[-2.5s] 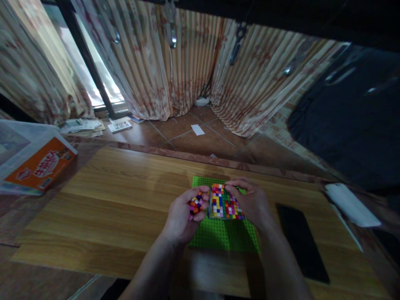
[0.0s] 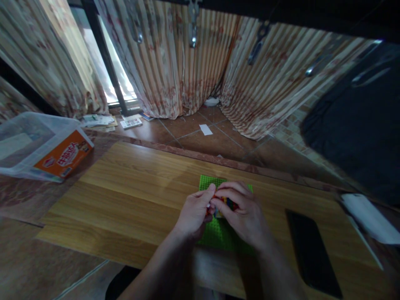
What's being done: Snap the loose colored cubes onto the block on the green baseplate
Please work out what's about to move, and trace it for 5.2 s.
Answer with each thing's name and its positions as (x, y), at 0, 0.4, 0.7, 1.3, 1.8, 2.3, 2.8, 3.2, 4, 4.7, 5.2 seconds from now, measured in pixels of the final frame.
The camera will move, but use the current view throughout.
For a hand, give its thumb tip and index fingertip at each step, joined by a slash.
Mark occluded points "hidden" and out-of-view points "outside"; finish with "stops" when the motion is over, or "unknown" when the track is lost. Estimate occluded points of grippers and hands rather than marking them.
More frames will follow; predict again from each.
handful of small colored cubes: (208, 208) (204, 203) (204, 204) (205, 206) (205, 204) (206, 205) (207, 205) (208, 206) (207, 205) (207, 205) (200, 200)
small orange cube: (212, 198) (243, 183) (241, 184) (236, 187) hidden hidden hidden hidden hidden hidden hidden
small purple cube: hidden hidden hidden hidden (211, 192) (211, 193) (213, 193) (228, 187) (241, 188) (238, 188) (237, 188)
left hand: (216, 183)/(214, 203) (205, 189)/(216, 193) (208, 193)/(217, 192) (211, 194)/(216, 193) (210, 191)/(216, 190) (211, 192)/(217, 193) (211, 192)/(215, 198) (214, 192)/(220, 194) (214, 192)/(219, 192) (213, 192)/(219, 192) (203, 186)/(207, 182)
right hand: (213, 199)/(212, 200) (245, 184)/(242, 186) (242, 186)/(239, 188) (238, 188)/(235, 190) (243, 185)/(239, 184) (214, 198)/(209, 199) (216, 195)/(211, 192) (230, 191)/(229, 190) (243, 189)/(237, 179) (241, 189)/(237, 177) (241, 187)/(241, 179)

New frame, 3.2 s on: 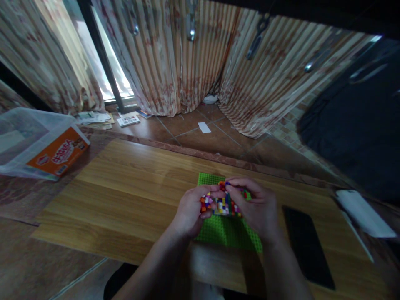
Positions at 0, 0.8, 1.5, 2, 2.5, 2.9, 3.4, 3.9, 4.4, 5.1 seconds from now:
handful of small colored cubes: (206, 203) (206, 202) (206, 202) (199, 196) (198, 193) stops
small purple cube: (227, 183) (239, 184) (237, 185) (236, 185) (236, 185) (236, 185) (236, 185) (236, 185) (236, 185) hidden
small light pink cube: hidden hidden hidden hidden (196, 206) (197, 205) (225, 190) (249, 181) (239, 185) (238, 184)
left hand: (212, 189)/(218, 191) (212, 189)/(218, 189) (212, 189)/(217, 189) (202, 183)/(206, 179) (194, 178)/(205, 173) stops
right hand: (229, 187)/(227, 187) (241, 186)/(235, 176) (239, 186)/(235, 174) (240, 184)/(239, 175) (203, 209)/(195, 208) (197, 209)/(193, 210) (227, 192)/(225, 192) (249, 181)/(248, 182) (241, 185)/(239, 186) (240, 186)/(238, 185)

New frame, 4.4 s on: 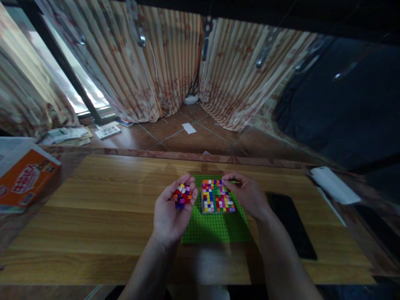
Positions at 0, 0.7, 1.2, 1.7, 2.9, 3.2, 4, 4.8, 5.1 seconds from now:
small pink cube: hidden hidden hidden (187, 197) (224, 182) (224, 181) (225, 182) hidden hidden
small orange cube: hidden hidden hidden hidden hidden hidden hidden (187, 196) (193, 190)
left hand: (179, 183)/(187, 175) (177, 183)/(187, 178) (176, 182)/(189, 177) (177, 183)/(187, 178) (177, 183)/(187, 176) (178, 183)/(187, 176) (176, 181)/(190, 175) (162, 179)/(181, 174) (161, 179)/(180, 174)
right hand: (223, 181)/(222, 182) (222, 182)/(221, 181) (190, 205)/(183, 201) (189, 197)/(185, 197) (227, 181)/(223, 178) (228, 182)/(224, 166) (227, 184)/(226, 163) (189, 199)/(183, 197) (194, 194)/(190, 193)

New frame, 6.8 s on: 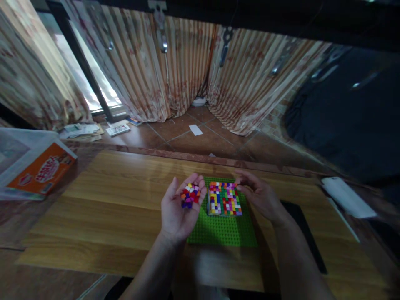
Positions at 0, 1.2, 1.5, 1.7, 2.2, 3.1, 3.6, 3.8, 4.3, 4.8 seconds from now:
handful of small colored cubes: (191, 195) (191, 203) (196, 207) (196, 204) (192, 204) (193, 201) (193, 200) (194, 201) (196, 203) (199, 204)
small red cube: hidden (205, 190) (206, 191) (209, 189) (242, 180) (235, 186) (235, 185) (236, 185) (235, 185) hidden
left hand: (178, 178)/(193, 175) (198, 183)/(201, 193) (207, 189)/(205, 198) (206, 189)/(205, 196) (201, 186)/(200, 193) (200, 186)/(201, 192) (202, 187)/(201, 192) (203, 187)/(202, 192) (207, 186)/(207, 192) (207, 187)/(207, 199)
right hand: (237, 186)/(233, 172) (206, 192)/(200, 187) (209, 194)/(200, 187) (211, 192)/(206, 186) (244, 178)/(239, 177) (236, 188)/(235, 188) (235, 188)/(235, 184) (235, 188)/(234, 184) (241, 183)/(241, 178) (208, 194)/(205, 188)

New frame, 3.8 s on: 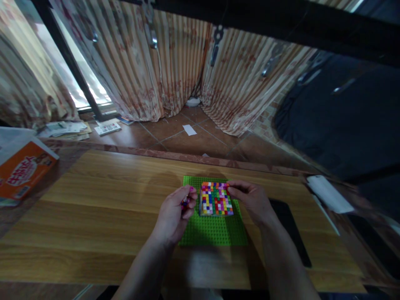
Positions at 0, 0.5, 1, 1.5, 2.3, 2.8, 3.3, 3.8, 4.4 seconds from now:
small magenta cube: (191, 189) (195, 190) (198, 191) (220, 183) (232, 183) (223, 187) (225, 186) (227, 186) hidden
left hand: (194, 188)/(194, 194) (198, 187)/(198, 194) (198, 188)/(199, 200) (193, 186)/(199, 194) (188, 189)/(194, 190) (187, 188)/(194, 190) (187, 188)/(194, 190) (183, 186)/(191, 186) (177, 183)/(191, 181)
right hand: (227, 188)/(226, 185) (232, 184)/(232, 178) (200, 196)/(196, 190) (221, 184)/(222, 183) (231, 184)/(230, 183) (225, 189)/(222, 189) (223, 190)/(224, 183) (225, 191)/(225, 183) (199, 198)/(189, 194)

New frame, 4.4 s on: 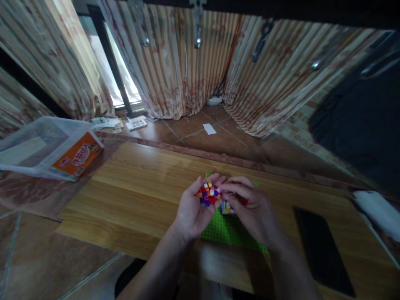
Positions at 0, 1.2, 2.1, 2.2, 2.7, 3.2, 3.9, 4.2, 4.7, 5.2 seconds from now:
handful of small colored cubes: (208, 194) (200, 192) (204, 200) (204, 199) (206, 199) (205, 200) (209, 201) (211, 203) (210, 207) (211, 209)
small pink cube: (219, 191) (220, 190) (250, 180) (256, 179) (247, 187) (249, 185) hidden hidden hidden hidden
left hand: (203, 177)/(217, 176) (221, 187)/(216, 194) (217, 186)/(214, 190) (217, 186)/(214, 189) (217, 185)/(215, 188) (217, 186)/(215, 188) (224, 187)/(218, 191) (225, 187)/(220, 194) (227, 189)/(220, 196) (226, 189)/(223, 199)
right hand: (225, 194)/(216, 189) (222, 189)/(218, 192) (252, 181)/(246, 177) (259, 180)/(255, 176) (247, 187)/(245, 188) (247, 185)/(246, 182) (268, 176)/(262, 175) (237, 188)/(231, 183) (223, 192)/(219, 190) (225, 190)/(218, 188)

